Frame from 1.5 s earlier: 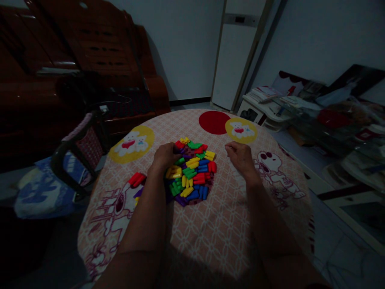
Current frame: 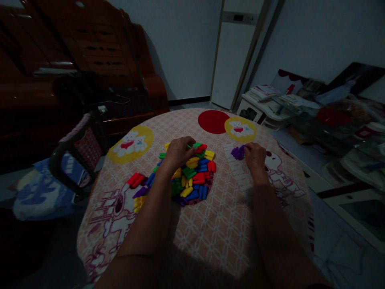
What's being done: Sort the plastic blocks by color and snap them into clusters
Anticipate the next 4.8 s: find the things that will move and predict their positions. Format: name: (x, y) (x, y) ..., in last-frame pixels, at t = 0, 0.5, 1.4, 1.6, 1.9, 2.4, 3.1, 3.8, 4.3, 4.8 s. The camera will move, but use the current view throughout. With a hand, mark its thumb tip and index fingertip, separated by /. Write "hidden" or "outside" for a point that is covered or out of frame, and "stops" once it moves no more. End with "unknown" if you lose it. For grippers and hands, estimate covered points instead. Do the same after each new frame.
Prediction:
purple plastic block: hidden (185, 150) (212, 153) (235, 151) (234, 152) hidden hidden hidden hidden hidden
left hand: (196, 149)/(195, 146) (185, 155)/(188, 152) (207, 155)/(210, 153) (202, 150)/(204, 148) (195, 148)/(196, 147) (173, 139)/(174, 136) (179, 163)/(185, 163) (187, 163)/(188, 165) (192, 153)/(193, 152) (202, 146)/(200, 146)
right hand: (245, 148)/(243, 147) (246, 145)/(242, 143) (218, 152)/(217, 154) (235, 150)/(235, 152) (236, 152)/(235, 154) (188, 178)/(184, 170) (195, 170)/(189, 165) (198, 161)/(200, 169) (203, 157)/(199, 156) (200, 156)/(202, 146)

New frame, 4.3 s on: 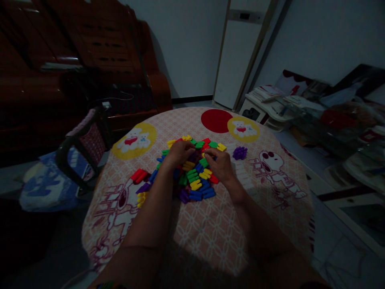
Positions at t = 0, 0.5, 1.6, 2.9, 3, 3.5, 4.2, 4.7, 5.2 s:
purple plastic block: hidden (207, 148) (246, 152) hidden hidden hidden hidden hidden hidden
purple plastic block: hidden hidden hidden (211, 155) (221, 151) (244, 160) (240, 158) hidden hidden
purple plastic block: hidden hidden hidden hidden hidden hidden hidden (165, 194) (181, 180)
left hand: (194, 151)/(196, 150) (205, 145)/(203, 144) (197, 139)/(195, 139) (165, 126)/(166, 126) (166, 126)/(166, 126) (168, 127)/(168, 127) (168, 127)/(168, 127) (123, 114)/(125, 111) (109, 110)/(111, 106)
right hand: (205, 155)/(201, 154) (203, 154)/(205, 144) (251, 150)/(248, 152) (214, 160)/(205, 153) (223, 156)/(217, 148) (243, 155)/(246, 157) (241, 153)/(242, 157) (187, 177)/(183, 170) (164, 199)/(161, 198)

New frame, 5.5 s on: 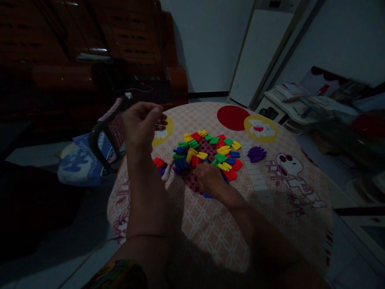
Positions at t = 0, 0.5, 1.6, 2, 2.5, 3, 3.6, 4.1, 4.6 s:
purple plastic block: (207, 165) (222, 155) (270, 162) (269, 164) (264, 159) (264, 158) hidden hidden hidden
purple plastic block: hidden hidden hidden (185, 143) (185, 139) (206, 138) (227, 151) (266, 151) (263, 162)
left hand: (160, 113)/(161, 113) (185, 153)/(184, 146) (186, 153)/(189, 148) (183, 142)/(183, 139) (183, 139)/(184, 135) (205, 140)/(203, 135) (228, 153)/(227, 147) (229, 146)/(226, 143) (229, 146)/(227, 144)
right hand: (197, 176)/(194, 178) (225, 150)/(225, 146) (277, 163)/(270, 160) (271, 162)/(270, 167) (267, 156)/(262, 161) (274, 148)/(268, 152) (228, 155)/(225, 153) (271, 153)/(267, 148) (269, 160)/(264, 157)

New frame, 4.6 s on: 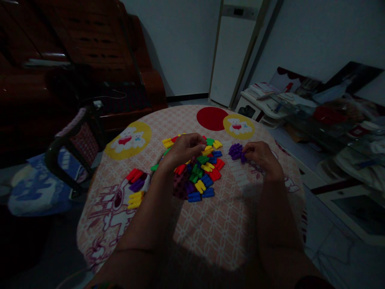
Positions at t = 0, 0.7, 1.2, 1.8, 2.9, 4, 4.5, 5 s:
purple plastic block: hidden hidden hidden hidden hidden (238, 154) (250, 160) (246, 160)
left hand: (206, 148)/(205, 146) (201, 144)/(200, 143) (198, 143)/(197, 141) (198, 144)/(197, 143) (110, 112)/(110, 113) (130, 113)/(133, 112) (148, 115)/(151, 116) (147, 116)/(150, 115)
right hand: (248, 156)/(242, 154) (249, 150)/(249, 154) (241, 160)/(245, 165) (243, 159)/(245, 162) (174, 184)/(175, 184) (237, 147)/(236, 145) (254, 156)/(254, 155) (250, 153)/(246, 156)

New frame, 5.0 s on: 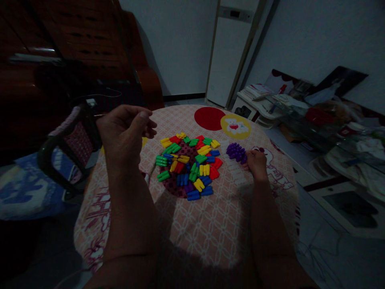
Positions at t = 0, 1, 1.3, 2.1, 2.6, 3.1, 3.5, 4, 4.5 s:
purple plastic block: (189, 187) (189, 187) (207, 176) (238, 158) (237, 159) hidden hidden hidden hidden
purple plastic block: (136, 183) (136, 183) (136, 183) (136, 183) (136, 183) (136, 183) (136, 183) (160, 175) (183, 168)
left hand: (147, 115)/(151, 114) (108, 111)/(111, 110) (89, 108)/(94, 108) (111, 111)/(112, 107) (112, 112)/(115, 107) (98, 110)/(101, 108) (31, 103)/(44, 107) (27, 106)/(38, 108) (67, 105)/(78, 108)
right hand: (246, 152)/(243, 155) (195, 176)/(193, 175) (185, 191)/(179, 190) (240, 154)/(237, 152) (237, 157)/(237, 153) (240, 163)/(237, 166) (183, 173)/(183, 176) (121, 190)/(126, 188) (185, 168)/(183, 164)

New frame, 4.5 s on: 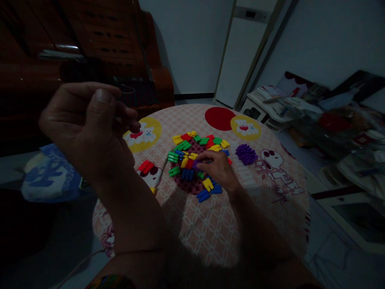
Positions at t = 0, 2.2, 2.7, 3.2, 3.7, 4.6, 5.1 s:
red plastic block: (146, 167) (146, 167) (170, 160) (178, 153) hidden hidden hidden
yellow plastic block: (153, 190) (153, 190) (175, 191) (181, 191) stops
blue plastic block: hidden hidden hidden hidden hidden (213, 167) (228, 161)
left hand: (110, 98)/(119, 100) (137, 151)/(134, 147) (174, 161)/(173, 153) (185, 154)/(183, 147) (175, 152)/(172, 144) (210, 169)/(212, 163) (207, 163)/(205, 159)
right hand: (197, 165)/(195, 161) (266, 158)/(260, 158) (213, 164)/(210, 156) (213, 170)/(209, 165) (213, 171)/(209, 172) (216, 166)/(217, 162) (236, 159)/(234, 156)

